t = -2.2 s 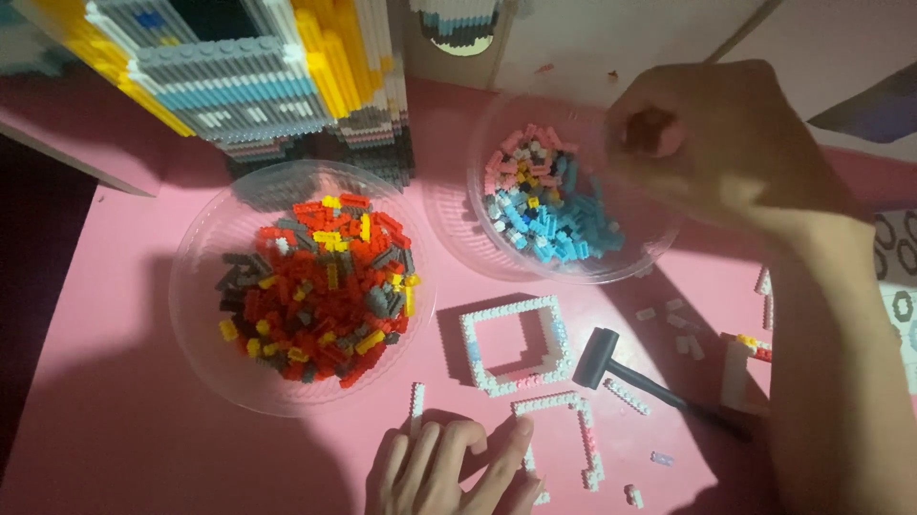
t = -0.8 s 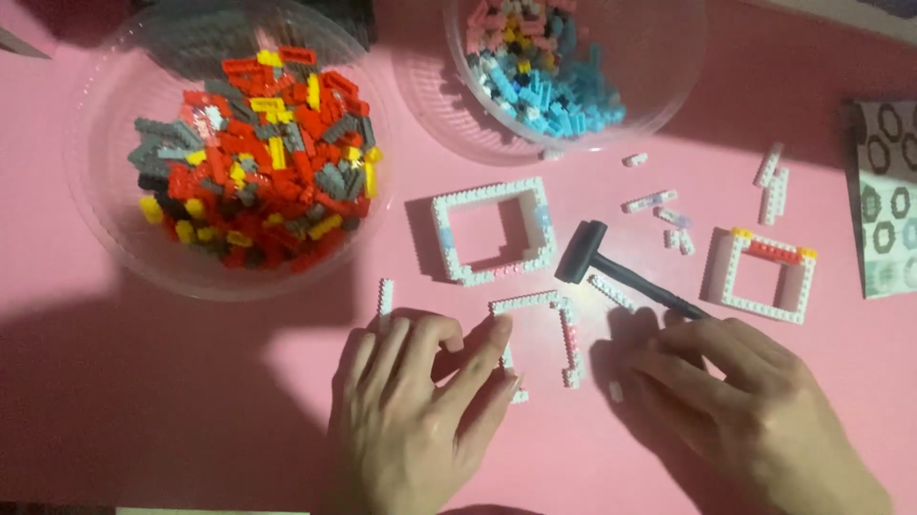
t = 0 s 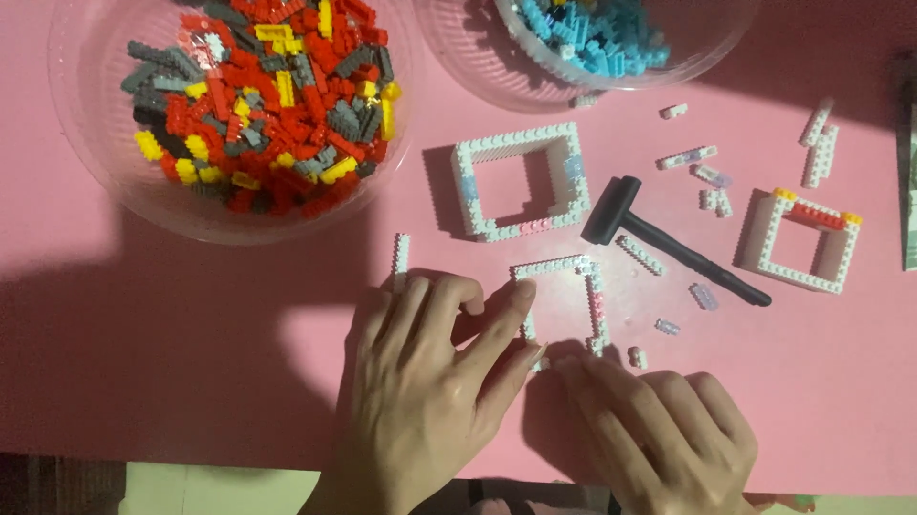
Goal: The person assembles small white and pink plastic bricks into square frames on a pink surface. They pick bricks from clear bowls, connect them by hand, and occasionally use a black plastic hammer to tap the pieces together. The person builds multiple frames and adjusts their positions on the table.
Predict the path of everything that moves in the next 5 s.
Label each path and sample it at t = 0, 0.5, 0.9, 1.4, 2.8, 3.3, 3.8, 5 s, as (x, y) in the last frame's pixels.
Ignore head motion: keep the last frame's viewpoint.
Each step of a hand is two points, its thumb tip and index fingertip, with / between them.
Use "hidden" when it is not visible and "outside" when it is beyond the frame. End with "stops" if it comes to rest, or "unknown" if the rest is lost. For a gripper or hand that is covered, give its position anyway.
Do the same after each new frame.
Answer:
right hand: (568, 364)/(577, 366) (556, 393)/(571, 356) (561, 381)/(577, 382) (547, 405)/(564, 377) (566, 378)/(559, 357) (548, 360)/(562, 348) (546, 392)/(564, 346) (578, 379)/(570, 355)

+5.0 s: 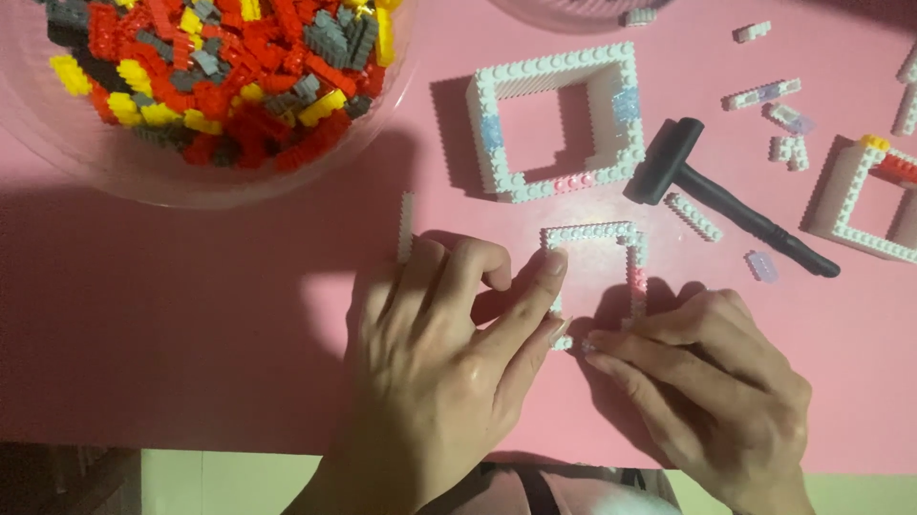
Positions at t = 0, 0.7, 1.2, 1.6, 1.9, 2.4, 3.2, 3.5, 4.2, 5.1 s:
thin white and pink brick frame: (595, 286) (594, 279) (594, 280) (593, 281) (592, 278) (593, 278) (592, 283) (596, 288) (619, 294) (607, 295)
short translucent lavender brick: (709, 297) (709, 297) (709, 297) (709, 297) (709, 297) (709, 297) (709, 297) (709, 297) (720, 292) (602, 380)
left hand: (560, 303)/(561, 253) (561, 302)/(561, 245) (568, 304)/(560, 249) (571, 299)/(559, 248) (569, 296)/(557, 244) (569, 301)/(559, 244) (563, 300)/(556, 255) (557, 302)/(563, 261) (580, 323)/(592, 256) (593, 392)/(568, 253)
right hand: (608, 365)/(600, 337) (600, 342)/(595, 323) (591, 328)/(586, 325) (581, 333)/(588, 326) (610, 357)/(600, 326) (590, 332)/(589, 325) (553, 381)/(583, 342) (747, 326)/(762, 314) (719, 311)/(735, 279) (604, 373)/(618, 358)

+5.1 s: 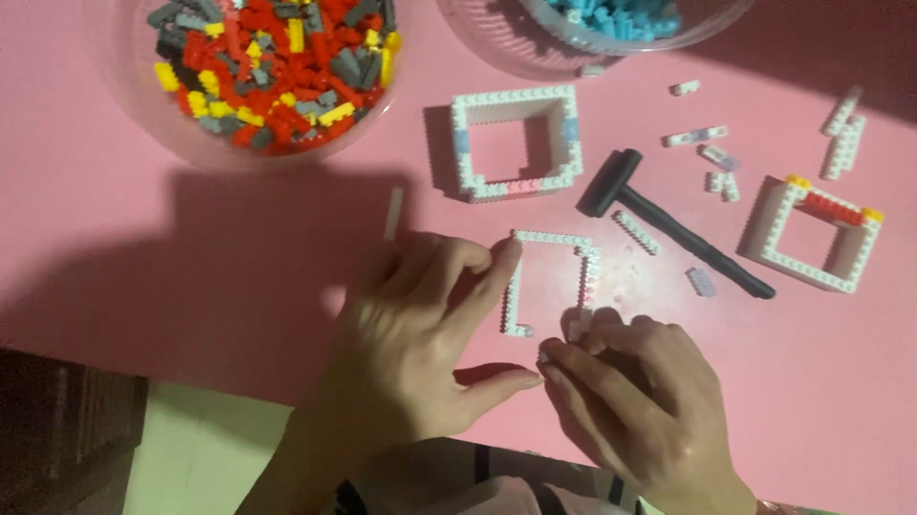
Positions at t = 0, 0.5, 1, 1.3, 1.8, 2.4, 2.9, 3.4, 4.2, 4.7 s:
thin white and pink brick frame: (550, 285) (550, 284) (548, 279) (548, 279) (548, 282) (552, 291) (551, 289) (553, 288) (554, 321) (569, 360)
short translucent lavender brick: (543, 359) (542, 358) (535, 330) (534, 331) (532, 330) (543, 336) (543, 336) (543, 336) (570, 373) (597, 364)
tiny translucent lavender brick: (529, 330) (529, 330) hidden hidden hidden hidden hidden hidden hidden (576, 406)
left hand: (540, 376)/(516, 243) (528, 310)/(516, 246) (530, 309)/(514, 247) (527, 311)/(513, 249) (530, 309)/(514, 251) (523, 310)/(517, 252) (520, 306)/(526, 260) (520, 302)/(530, 257) (539, 405)/(562, 347) (555, 385)/(570, 366)
right hand: (550, 359)/(559, 343) (542, 359)/(554, 347) (544, 328)/(548, 318) (548, 324)/(543, 314) (528, 350)/(543, 311) (550, 317)/(589, 362) (625, 340)/(638, 344) (693, 299)/(717, 285) (586, 384)/(566, 368) (600, 370)/(607, 355)

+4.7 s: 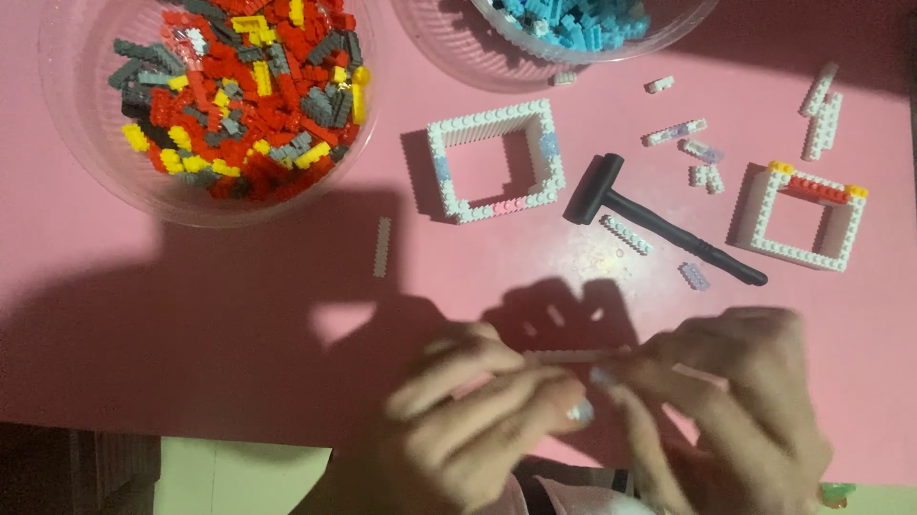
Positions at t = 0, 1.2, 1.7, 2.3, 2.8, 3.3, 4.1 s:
thin white and pink brick frame: (573, 372) (547, 310) (539, 306) (538, 309) (534, 305) (537, 308) (549, 341)
short translucent lavender brick: (600, 376) (687, 190) stops
longer translucent lavender brick: (693, 275) (685, 271) (541, 397) (535, 361) (534, 358) (552, 359) (587, 360)
tiny translucent lavender brick: (585, 412) (533, 364) (530, 362) hidden hidden hidden hidden
left hand: (562, 401)/(574, 378) (535, 347)/(519, 284) (513, 323)/(514, 274) (511, 325)/(515, 275) (504, 320)/(514, 273) (520, 318)/(515, 278) (551, 358)/(509, 312)
right hand: (604, 379)/(610, 363) (716, 280)/(711, 275) (547, 397)/(550, 384) (529, 377)/(539, 350) (538, 352)/(539, 338) (545, 381)/(549, 362) (597, 372)/(626, 346)

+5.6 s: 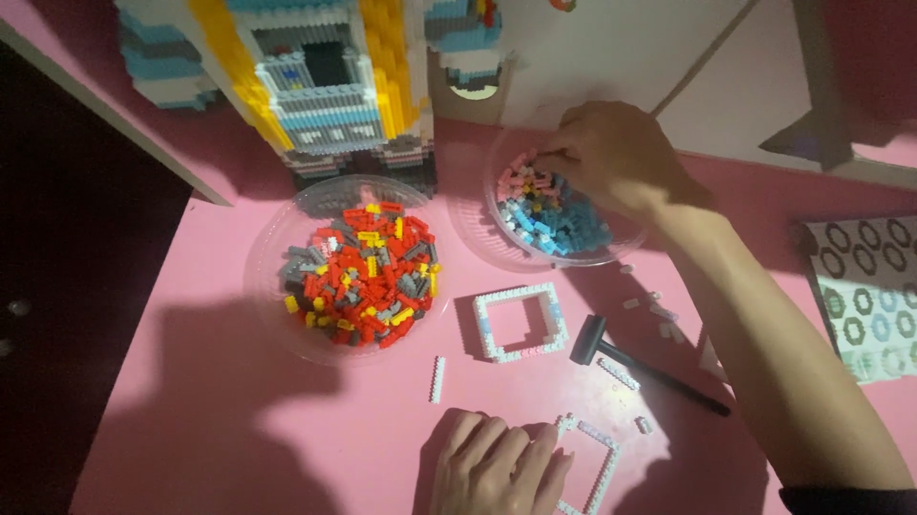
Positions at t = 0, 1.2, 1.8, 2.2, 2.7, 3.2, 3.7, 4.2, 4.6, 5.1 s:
longer translucent lavender brick: (595, 432) (586, 442) hidden hidden hidden (581, 445) (581, 446) (578, 444) stops
tiny white brick: hidden (580, 474) (561, 443) (559, 441) (561, 444) (560, 439) hidden hidden hidden hidden
left hand: (561, 434)/(544, 435) (569, 464)/(555, 442) (556, 450)/(548, 434) (554, 445)/(547, 434) (557, 445)/(546, 434) (559, 450)/(549, 434) (552, 438)/(563, 427) stops
right hand: (545, 153)/(538, 153) (583, 500)/(589, 471) (568, 456)/(571, 442) (572, 453)/(571, 437) (567, 456)/(575, 432) (578, 472)/(592, 419) (585, 441)/(590, 430) (584, 448)/(587, 429) (585, 444)/(583, 437) (585, 436)/(587, 434)

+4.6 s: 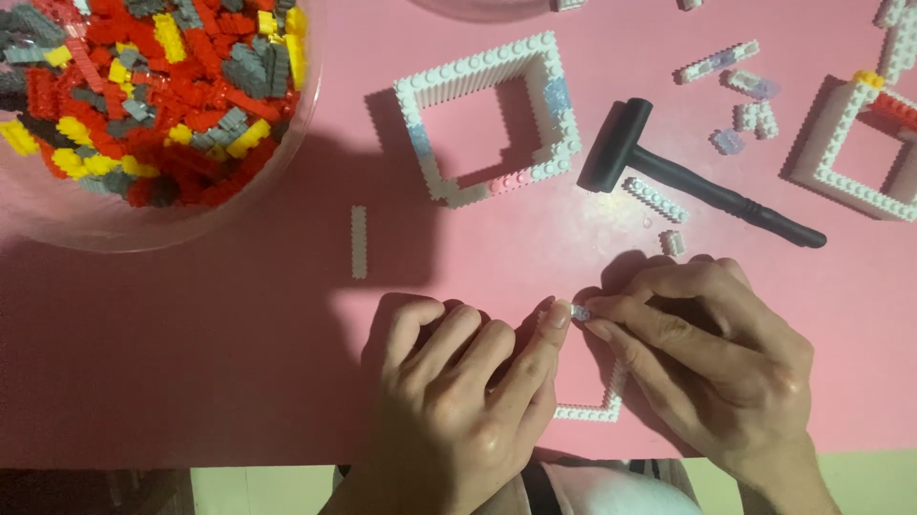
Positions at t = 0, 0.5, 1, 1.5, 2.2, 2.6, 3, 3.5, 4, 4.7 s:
thin white and pink brick frame: (590, 363) (591, 360) (589, 360) (588, 360) (584, 357) (581, 358) (580, 370) (575, 366) (662, 402) (548, 277)
tall white brick frame with blue and pink accents: (487, 119) (487, 119) (487, 119) (487, 119) (487, 119) (487, 119) (487, 119) (487, 119) (501, 140) (535, 295)
longer translucent lavender brick: (582, 312) (583, 312) (582, 311) (580, 312) (581, 314) (581, 315) (582, 317) (589, 313) (685, 337) hidden
left hand: (540, 311)/(562, 298) (537, 312)/(562, 298) (541, 316)/(564, 293) (540, 309)/(564, 292) (541, 311)/(561, 289) (544, 311)/(558, 289) (551, 325)/(567, 302) (552, 399)/(474, 289) (496, 218)/(448, 0) (492, 333)/(456, 128)
right hand: (595, 315)/(594, 306) (596, 301)/(602, 308) (597, 315)/(595, 295) (588, 309)/(596, 297) (588, 297)/(580, 296) (567, 305)/(577, 298) (583, 343)/(589, 296) (588, 449)/(630, 301) (654, 480)/(705, 317) (599, 309)/(469, 189)

